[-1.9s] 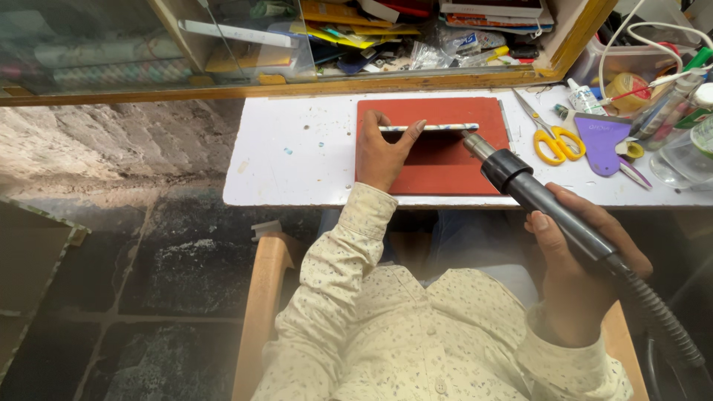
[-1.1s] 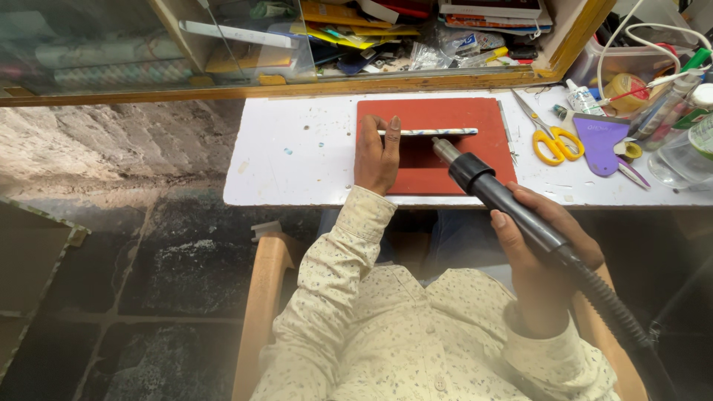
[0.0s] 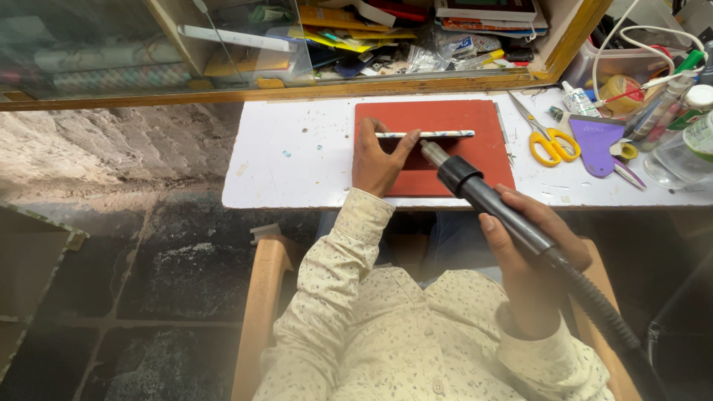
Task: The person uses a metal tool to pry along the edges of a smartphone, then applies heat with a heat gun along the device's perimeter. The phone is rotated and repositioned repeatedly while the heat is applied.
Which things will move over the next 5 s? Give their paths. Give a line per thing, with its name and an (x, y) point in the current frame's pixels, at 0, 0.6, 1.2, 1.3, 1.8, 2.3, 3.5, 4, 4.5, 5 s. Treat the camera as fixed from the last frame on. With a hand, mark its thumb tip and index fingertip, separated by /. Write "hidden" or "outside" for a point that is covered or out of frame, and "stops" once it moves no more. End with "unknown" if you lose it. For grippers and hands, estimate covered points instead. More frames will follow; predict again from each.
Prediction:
smartphone with white patterned skin: (426, 135) (425, 134) (420, 135) (412, 139) (420, 137) (417, 144) (414, 178) (417, 162) (428, 178) (431, 178)
black heat gun with hose: (490, 204) (524, 203) (526, 205) (524, 206) (506, 209) (495, 217) (558, 213) (564, 213) (560, 223) (535, 263)
left hand: (416, 133)/(385, 135) (424, 130)/(382, 135) (424, 144)/(404, 129) (421, 147)/(412, 129) (428, 144)/(417, 129) (422, 152)/(415, 132) (419, 194)/(415, 159) (411, 166)/(416, 149) (433, 185)/(435, 160) (439, 185)/(434, 167)
right hand: (491, 216)/(509, 193) (520, 216)/(539, 198) (521, 219)/(540, 200) (520, 221)/(539, 200) (504, 222)/(522, 200) (498, 231)/(517, 207) (560, 228)/(588, 209) (566, 230)/(595, 210) (562, 242)/(587, 219) (542, 289)/(562, 257)

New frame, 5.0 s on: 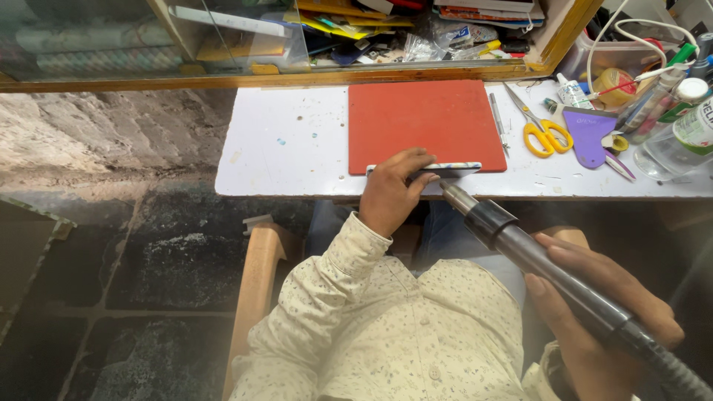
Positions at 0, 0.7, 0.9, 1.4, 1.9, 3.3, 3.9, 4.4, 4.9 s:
black heat gun with hose: (527, 252) (505, 239) (528, 238) (524, 236) (575, 235) (535, 243) (532, 244) (519, 243) (586, 242)
left hand: (433, 175)/(429, 158) (418, 178)/(411, 160) (421, 179)/(413, 162) (416, 163)/(414, 165) (434, 169)/(412, 166) (423, 170)/(425, 165) (421, 168)/(424, 164) (421, 165)/(425, 159) (439, 168)/(429, 165)
right hand: (534, 277)/(554, 246) (514, 259)/(534, 228) (530, 254)/(552, 223) (528, 252)/(550, 225) (585, 252)/(605, 236) (540, 263)/(563, 237) (537, 262)/(560, 234) (526, 257)/(546, 230) (588, 253)/(612, 241)

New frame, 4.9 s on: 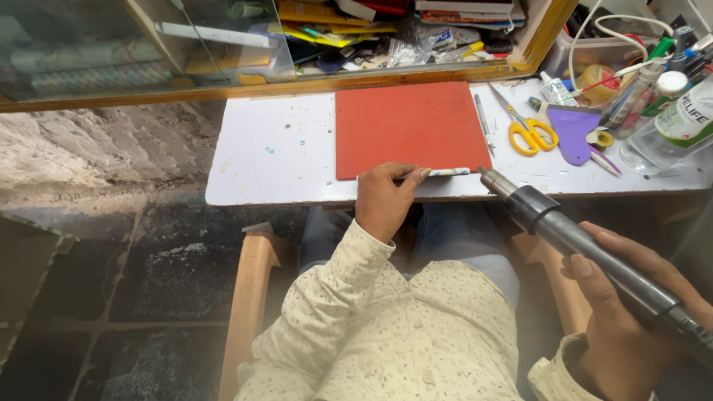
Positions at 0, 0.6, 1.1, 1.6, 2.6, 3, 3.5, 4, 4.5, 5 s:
smartphone with white patterned skin: (413, 174) (413, 175) (414, 175) (413, 174) (399, 177) (403, 174) (407, 174) stops
black heat gun with hose: (573, 238) (563, 242) (531, 245) (516, 245) (643, 244) (590, 247) (537, 252) (554, 247) (547, 244) (545, 244)
left hand: (428, 170)/(419, 167) (423, 160)/(411, 179) (417, 159)/(415, 171) (417, 160)/(414, 167) (422, 175)/(403, 171) (436, 174)/(400, 178) (430, 182)/(412, 169) (434, 185)/(414, 169) (436, 181)/(415, 168) (444, 172)/(417, 170)
right hand: (576, 250)/(598, 237) (565, 258)/(587, 239) (537, 264)/(559, 238) (525, 263)/(544, 237) (672, 269)/(686, 248) (620, 274)/(632, 256) (549, 273)/(571, 246) (559, 262)/(580, 239) (552, 262)/(572, 238) (551, 263)/(573, 242)

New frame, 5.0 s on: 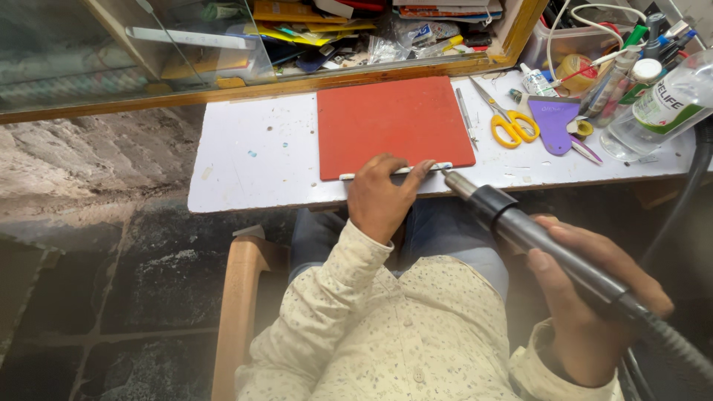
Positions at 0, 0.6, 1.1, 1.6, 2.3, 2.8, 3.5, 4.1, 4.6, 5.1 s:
black heat gun with hose: (530, 236) (560, 232) (545, 237) (541, 236) (542, 235) (551, 235) (570, 235) (525, 239) (534, 236) (548, 233)
left hand: (430, 168)/(403, 167) (436, 174)/(401, 162) (421, 156)/(403, 165) (420, 173)/(419, 160) (419, 174)/(415, 163) (426, 169)/(417, 164) (433, 160)/(412, 165) (414, 152)/(406, 181) (419, 174)/(422, 156) (421, 172)/(426, 157)
right hand: (538, 255)/(557, 233) (570, 246)/(586, 234) (552, 252)/(569, 234) (546, 253)/(564, 231) (544, 252)/(565, 227) (556, 250)/(576, 232) (579, 247)/(600, 237) (533, 254)/(551, 231) (541, 253)/(560, 229) (551, 246)/(569, 227)

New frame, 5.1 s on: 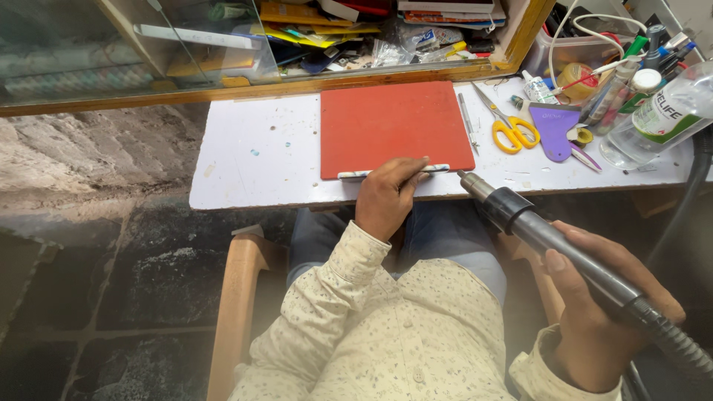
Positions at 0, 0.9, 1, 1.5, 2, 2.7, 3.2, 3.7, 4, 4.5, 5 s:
smartphone with white patterned skin: (393, 172) (389, 171) (390, 172) (417, 168) (401, 178) (402, 177) (402, 176) (401, 174) (399, 172) (398, 170) (422, 152)
black heat gun with hose: (546, 237) (582, 239) (581, 237) (593, 239) (540, 246) (522, 241) (532, 241) (555, 239) (580, 238) (587, 237) (598, 237)
left hand: (421, 175)/(427, 160) (446, 178)/(414, 165) (437, 180)/(415, 162) (434, 170)/(431, 158) (428, 182)/(428, 171) (430, 183)/(420, 142) (431, 183)/(419, 140) (439, 171)/(431, 163) (438, 164)/(431, 163) (443, 170)/(427, 161) (412, 152)/(406, 153)
right hand: (549, 250)/(568, 232) (593, 254)/(615, 243) (591, 253)/(612, 243) (605, 262)/(628, 246) (549, 264)/(568, 246) (528, 258)/(548, 235) (535, 258)/(557, 234) (562, 250)/(582, 237) (589, 252)/(607, 240) (595, 253)/(618, 245) (608, 256)/(635, 247)

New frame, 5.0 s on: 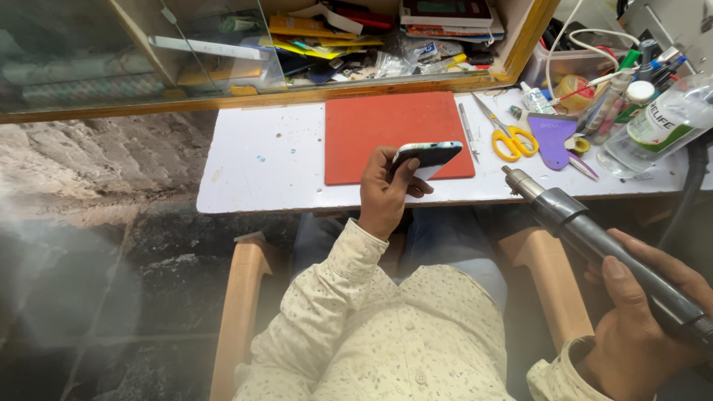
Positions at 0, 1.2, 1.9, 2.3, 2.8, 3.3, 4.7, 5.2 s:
smartphone with white patterned skin: (423, 159) (437, 158) (391, 154) (384, 157) (386, 158) (384, 158) (410, 156) (429, 165)
black heat gun with hose: (596, 243) (529, 257) (533, 226) (523, 223) (527, 219) (568, 226) (554, 245) (554, 276)
left hand: (413, 159)/(408, 160) (431, 162)/(431, 144) (425, 156)/(428, 150) (418, 163)/(425, 139) (425, 152)/(426, 141) (441, 157)/(426, 154) (423, 160)/(423, 152) (432, 172)/(427, 161)
right hand: (607, 261)/(632, 252) (537, 277)/(556, 251) (538, 232)/(558, 222) (531, 233)/(547, 214) (532, 228)/(550, 211) (581, 237)/(600, 226) (573, 265)/(590, 246) (570, 307)/(591, 273)

